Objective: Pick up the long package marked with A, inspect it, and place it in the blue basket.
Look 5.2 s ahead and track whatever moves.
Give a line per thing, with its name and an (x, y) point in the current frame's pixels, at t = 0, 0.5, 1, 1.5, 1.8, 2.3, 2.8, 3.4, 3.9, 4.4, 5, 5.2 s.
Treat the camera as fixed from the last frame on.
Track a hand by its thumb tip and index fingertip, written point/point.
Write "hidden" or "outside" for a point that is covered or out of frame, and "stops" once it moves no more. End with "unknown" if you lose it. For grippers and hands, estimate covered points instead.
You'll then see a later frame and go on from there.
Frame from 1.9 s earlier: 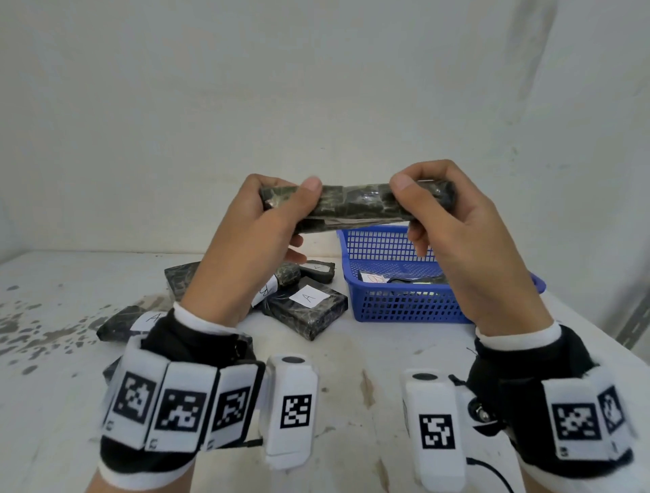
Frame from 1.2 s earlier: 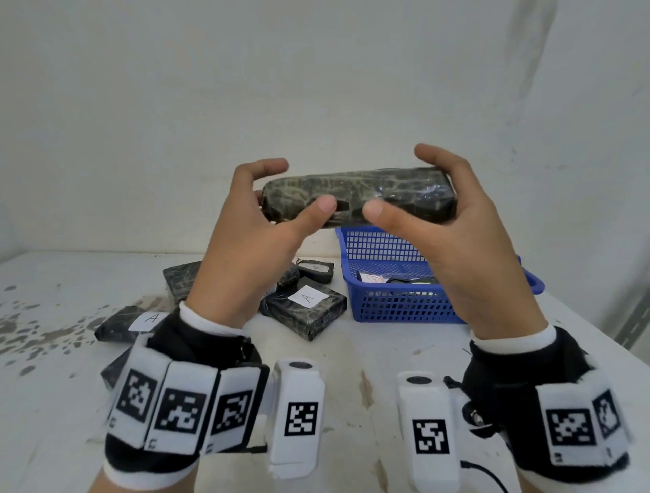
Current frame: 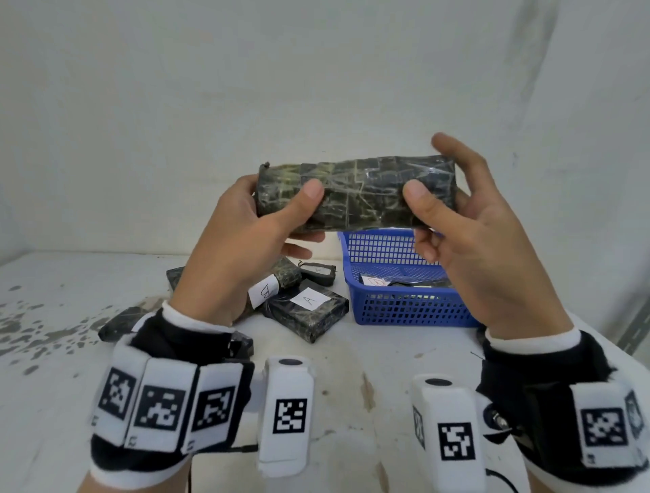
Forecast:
long dark wrapped package labeled A: (356, 193) (368, 202) (370, 210) (359, 200) (361, 199) (368, 209) (370, 194) (366, 199) (365, 206) (363, 211) (366, 198) (363, 199)
left hand: (321, 181)/(305, 182) (302, 178)/(317, 193) (339, 191)/(320, 196) (323, 187)/(301, 191) (287, 167)/(300, 191) (340, 173)/(313, 202) (355, 201)/(315, 171) (344, 206)/(313, 179) (342, 190)/(309, 179) (307, 168)/(303, 195) (334, 192)/(312, 186) (317, 162)/(317, 178)
right hand: (413, 189)/(425, 135) (435, 172)/(414, 188) (393, 184)/(405, 189) (396, 199)/(397, 172) (427, 171)/(400, 167) (389, 193)/(406, 185) (403, 187)/(435, 133) (381, 200)/(419, 162) (386, 198)/(407, 174) (426, 173)/(407, 180) (415, 166)/(415, 146) (430, 160)/(415, 168)

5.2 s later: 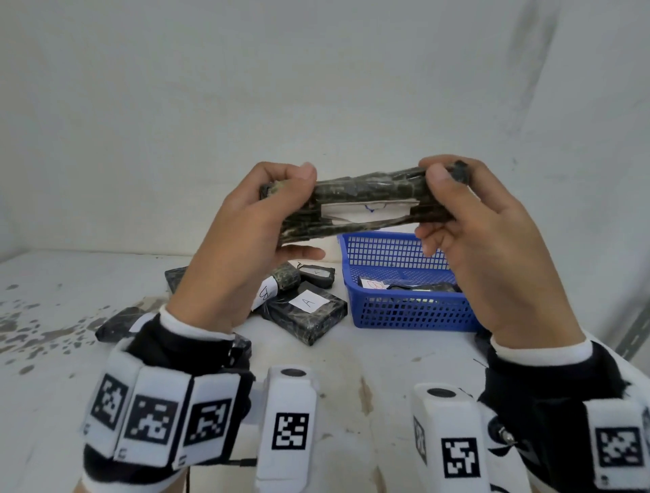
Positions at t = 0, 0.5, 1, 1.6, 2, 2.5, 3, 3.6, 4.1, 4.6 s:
long dark wrapped package labeled A: (364, 202) (363, 214) (371, 215) (363, 217) (368, 209) (353, 205) (357, 184) (361, 212) (362, 232) (366, 235)
left hand: (318, 165)/(317, 181) (357, 191)/(310, 186) (348, 191)/(333, 186) (367, 200)/(365, 163) (353, 190)/(374, 168) (363, 213)/(340, 176) (351, 216)/(339, 162) (358, 204)/(359, 187) (356, 200)/(360, 189) (358, 197)/(363, 186)
right hand: (430, 164)/(415, 172) (384, 201)/(408, 201) (394, 199)/(382, 183) (389, 189)/(363, 185) (397, 189)/(368, 188) (375, 212)/(363, 183) (365, 225)/(373, 176) (372, 212)/(360, 186) (377, 211)/(366, 190) (386, 205)/(372, 179)

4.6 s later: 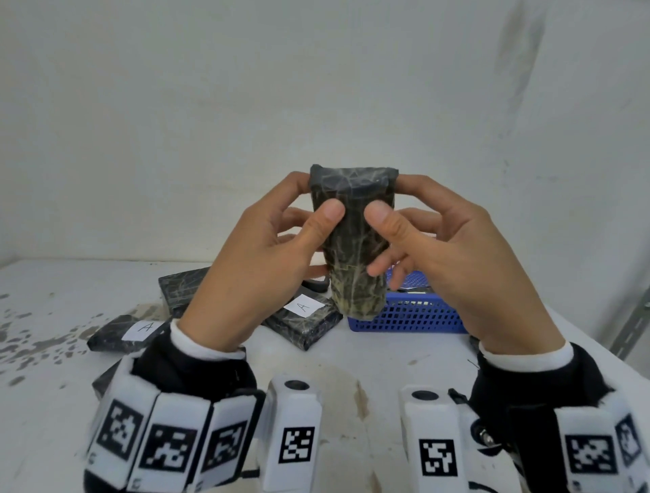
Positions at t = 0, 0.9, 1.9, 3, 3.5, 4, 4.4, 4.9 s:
long dark wrapped package labeled A: (355, 240) (346, 219) (338, 232) (341, 258) (340, 271) (352, 221) (346, 212) (343, 221)
left hand: (347, 202)/(353, 190) (345, 229)/(329, 207) (330, 208)/(321, 200) (327, 191)/(342, 177) (330, 181)/(341, 169) (325, 259)/(300, 208) (315, 210)/(299, 198) (329, 199)/(296, 199)
right hand: (375, 209)/(361, 183) (352, 223)/(347, 200) (348, 220)/(336, 205) (336, 223)/(338, 190) (343, 216)/(332, 190) (419, 207)/(423, 161) (380, 224)/(395, 187) (375, 214)/(393, 197)

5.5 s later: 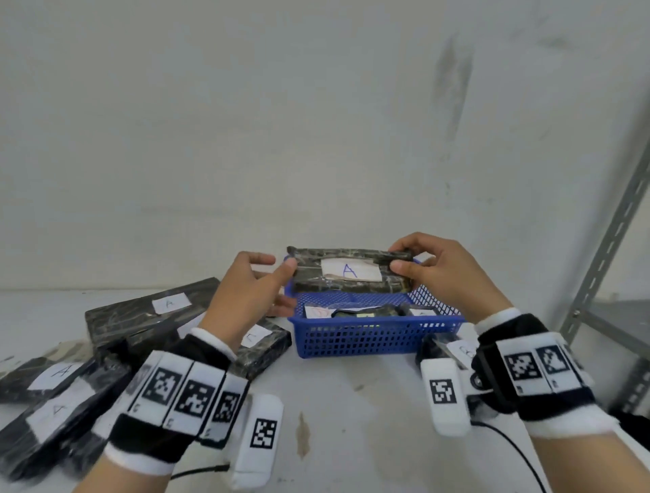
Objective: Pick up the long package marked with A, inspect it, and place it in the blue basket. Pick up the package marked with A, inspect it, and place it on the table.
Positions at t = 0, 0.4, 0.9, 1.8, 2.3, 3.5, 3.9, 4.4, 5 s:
long dark wrapped package labeled A: (350, 270) (396, 275) (395, 295) (393, 298) (395, 304) (395, 304) (395, 304) hidden hidden
square black wrapped package labeled A: (256, 346) (256, 346) (256, 346) (256, 346) hidden (231, 340) (263, 292) (275, 248) (268, 250)
left hand: (296, 257)/(278, 258) (302, 283)/(277, 278) (305, 286)/(281, 276) (305, 288)/(282, 275) (302, 279)/(285, 278) (238, 372)/(194, 312) (250, 349)/(212, 240) (256, 284)/(223, 195) (257, 273)/(217, 185)
right hand: (392, 264)/(389, 256) (426, 276)/(415, 271) (422, 289)/(414, 285) (421, 292)/(411, 288) (414, 286)/(403, 288) (334, 299)/(329, 294) (299, 313)/(308, 265) (299, 287)/(321, 194) (276, 278)/(315, 200)

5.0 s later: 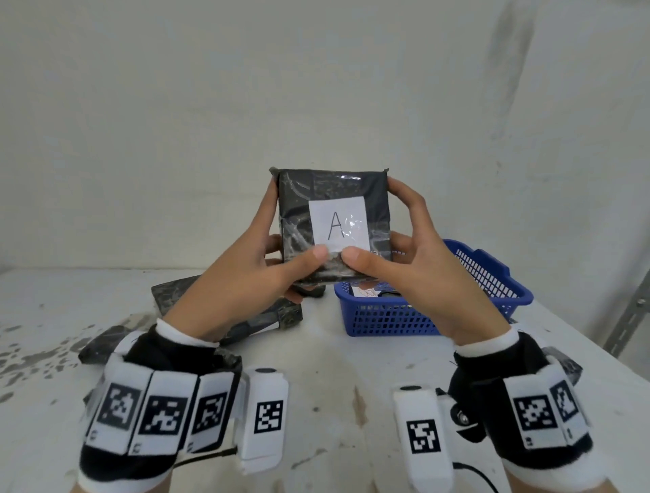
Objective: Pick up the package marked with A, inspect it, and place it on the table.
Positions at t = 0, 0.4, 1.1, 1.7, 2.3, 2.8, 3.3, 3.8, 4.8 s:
square black wrapped package labeled A: (334, 225) (330, 226) (334, 254) (332, 257) (334, 272) (336, 261) (336, 238) (344, 239) (343, 209)
left hand: (332, 245)/(286, 160) (296, 223)/(284, 172) (329, 236)/(297, 194) (303, 210)/(305, 205) (309, 202)/(313, 216) (325, 214)/(304, 204) (300, 210)/(317, 227) (331, 220)/(318, 222) (316, 234)/(304, 193)
right hand: (346, 251)/(380, 175) (368, 229)/(379, 175) (340, 246)/(363, 189) (360, 230)/(356, 209) (358, 220)/(356, 220) (349, 238)/(358, 212) (374, 222)/(357, 223) (357, 236)/(353, 225) (366, 232)/(389, 164)

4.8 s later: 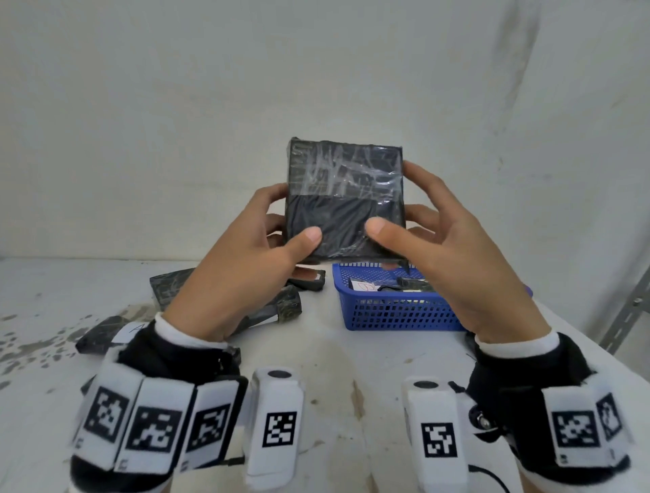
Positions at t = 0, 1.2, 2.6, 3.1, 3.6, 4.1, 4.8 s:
square black wrapped package labeled A: (345, 200) (342, 212) (347, 249) (341, 236) (339, 225) (345, 229) (342, 204)
left hand: (318, 225)/(306, 183) (324, 210)/(298, 182) (339, 214)/(323, 186) (323, 195)/(319, 200) (317, 191)/(323, 208) (322, 189)/(320, 211) (327, 223)/(302, 173)
right hand: (369, 224)/(393, 155) (366, 215)/(390, 166) (352, 224)/(382, 186) (376, 201)/(372, 189) (369, 206)/(360, 209) (347, 239)/(356, 210) (349, 233)/(389, 154)

